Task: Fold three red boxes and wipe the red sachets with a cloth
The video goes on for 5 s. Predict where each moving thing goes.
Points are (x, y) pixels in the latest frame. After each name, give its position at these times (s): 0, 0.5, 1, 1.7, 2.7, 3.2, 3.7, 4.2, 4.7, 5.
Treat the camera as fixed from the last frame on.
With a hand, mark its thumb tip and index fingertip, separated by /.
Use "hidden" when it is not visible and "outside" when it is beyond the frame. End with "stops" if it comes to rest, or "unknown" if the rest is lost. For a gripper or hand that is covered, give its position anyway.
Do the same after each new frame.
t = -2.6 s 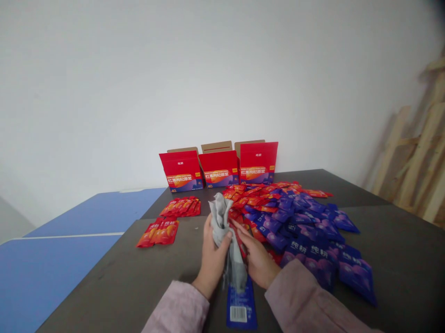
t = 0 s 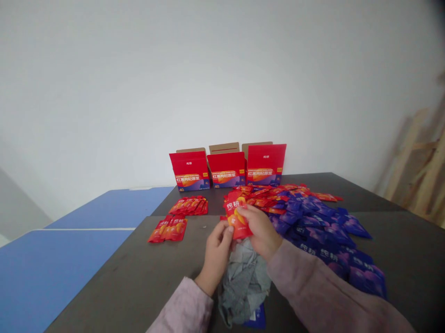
grey cloth: (244, 280) (244, 280) (244, 280) (244, 280) (254, 268) (218, 245) (232, 246) (247, 247) (238, 253) (237, 260)
red sachet: (237, 216) (193, 214) (179, 228) (178, 230) (188, 229) stops
red sachet: hidden (237, 231) (237, 231) (237, 231) (237, 231) (237, 231) (244, 221) (259, 234) (253, 227) (254, 236)
left hand: (233, 226)/(236, 234) (188, 218)/(186, 227) (173, 231)/(174, 235) (178, 235)/(176, 231) (251, 263)/(262, 245) (213, 222)/(220, 227) unknown
right hand: (235, 208)/(236, 209) (192, 210)/(194, 205) unknown

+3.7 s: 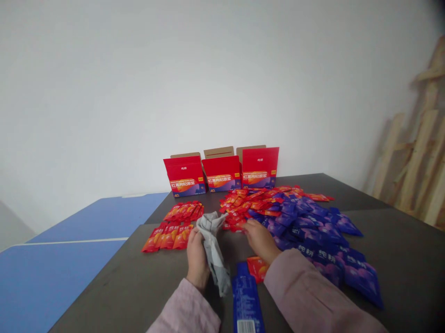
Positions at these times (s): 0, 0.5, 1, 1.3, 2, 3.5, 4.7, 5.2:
grey cloth: (229, 251) (244, 252) (235, 259) (235, 266) (246, 251) (251, 279) (245, 244) (245, 244)
red sachet: (240, 225) (255, 238) (250, 231) (251, 240) (260, 245) (268, 223) (181, 231) (178, 236)
right hand: (246, 233)/(239, 231) (242, 234)/(236, 225) (252, 231)/(253, 224) (248, 238)/(250, 220) (250, 228)/(232, 227) (272, 219)/(261, 215) (181, 227)/(183, 227) (177, 236)/(179, 232)

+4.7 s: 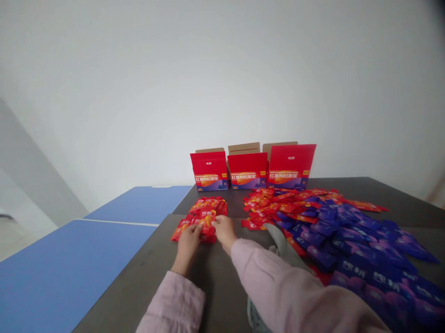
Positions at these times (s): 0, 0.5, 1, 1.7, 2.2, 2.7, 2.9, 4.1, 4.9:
grey cloth: (277, 245) (277, 245) (277, 245) (290, 280) (264, 267) (283, 259) (291, 255) (281, 270) (284, 255)
red sachet: (343, 295) (343, 295) (343, 295) (343, 295) (353, 288) (368, 258) (374, 258) (404, 263) hidden
right hand: (207, 221)/(209, 220) (203, 229)/(204, 224) unknown

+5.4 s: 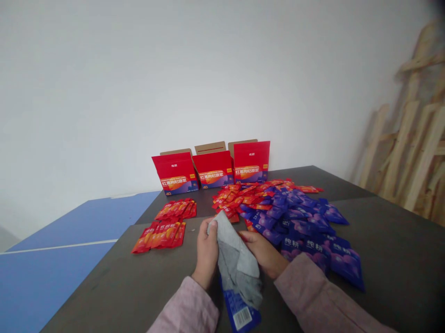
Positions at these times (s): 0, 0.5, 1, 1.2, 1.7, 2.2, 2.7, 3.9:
grey cloth: (236, 260) (238, 253) (242, 278) (245, 281) (245, 281) (245, 281) (245, 281) (250, 271)
red sachet: hidden hidden (255, 227) (254, 219) (189, 212) (162, 227) (165, 233) (167, 233)
left hand: (216, 223)/(218, 222) (227, 228)/(229, 219) (242, 238)/(249, 237) (245, 237)/(249, 236) (186, 224)/(186, 236) (154, 232)/(155, 246) (160, 235)/(157, 247) (243, 260)/(244, 234)
right hand: (232, 243)/(226, 241) (237, 234)/(232, 235) (259, 213)/(257, 214) (256, 203)/(256, 204) (195, 197)/(202, 202) (166, 213)/(174, 215) (168, 231)/(167, 227) (257, 233)/(250, 232)

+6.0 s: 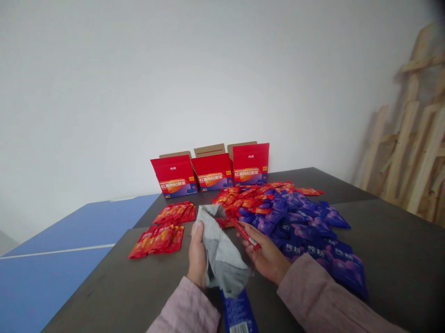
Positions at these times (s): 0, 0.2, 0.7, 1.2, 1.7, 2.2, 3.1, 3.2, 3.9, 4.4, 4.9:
grey cloth: hidden (241, 255) (233, 260) (231, 258) (236, 257) (251, 274) (239, 234) stops
red sachet: (246, 235) (246, 236) (245, 240) (243, 244) (243, 236) (253, 223) (187, 227) (176, 229) (152, 236) (151, 239) (151, 240)
right hand: (243, 229)/(238, 226) (238, 232)/(226, 235) (229, 243)/(218, 245) (237, 232)/(223, 236) (239, 235)/(234, 225) (247, 225)/(250, 206) (183, 205)/(186, 195) (172, 204)/(174, 198) (160, 224)/(160, 215) (158, 233)/(155, 233) (161, 233)/(158, 234)

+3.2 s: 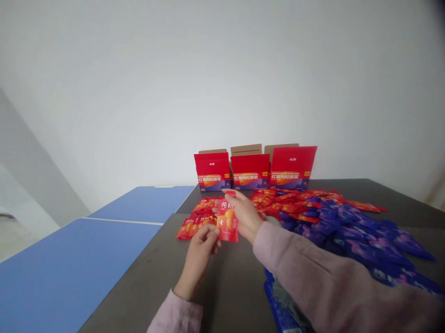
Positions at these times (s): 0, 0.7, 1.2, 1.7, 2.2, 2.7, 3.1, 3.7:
grey cloth: (286, 296) (286, 296) (286, 296) (286, 296) (286, 296) (319, 277) (287, 254) (279, 248)
red sachet: (228, 218) (196, 221) stops
red sachet: (253, 222) (253, 222) (253, 222) (253, 222) (253, 222) (253, 222) (259, 214) hidden
left hand: (221, 229)/(219, 238) (187, 225)/(185, 234) (186, 232)/(186, 232) (182, 231)/(186, 231) (230, 231)/(234, 237) (291, 257)/(281, 230) (255, 234)/(256, 229) (246, 226)/(245, 222)
right hand: (224, 195)/(224, 190) (201, 212)/(200, 204) (199, 219)/(195, 220) (201, 220)/(198, 221) (232, 224)/(226, 226) (290, 229)/(283, 230) (269, 218)/(259, 214) unknown

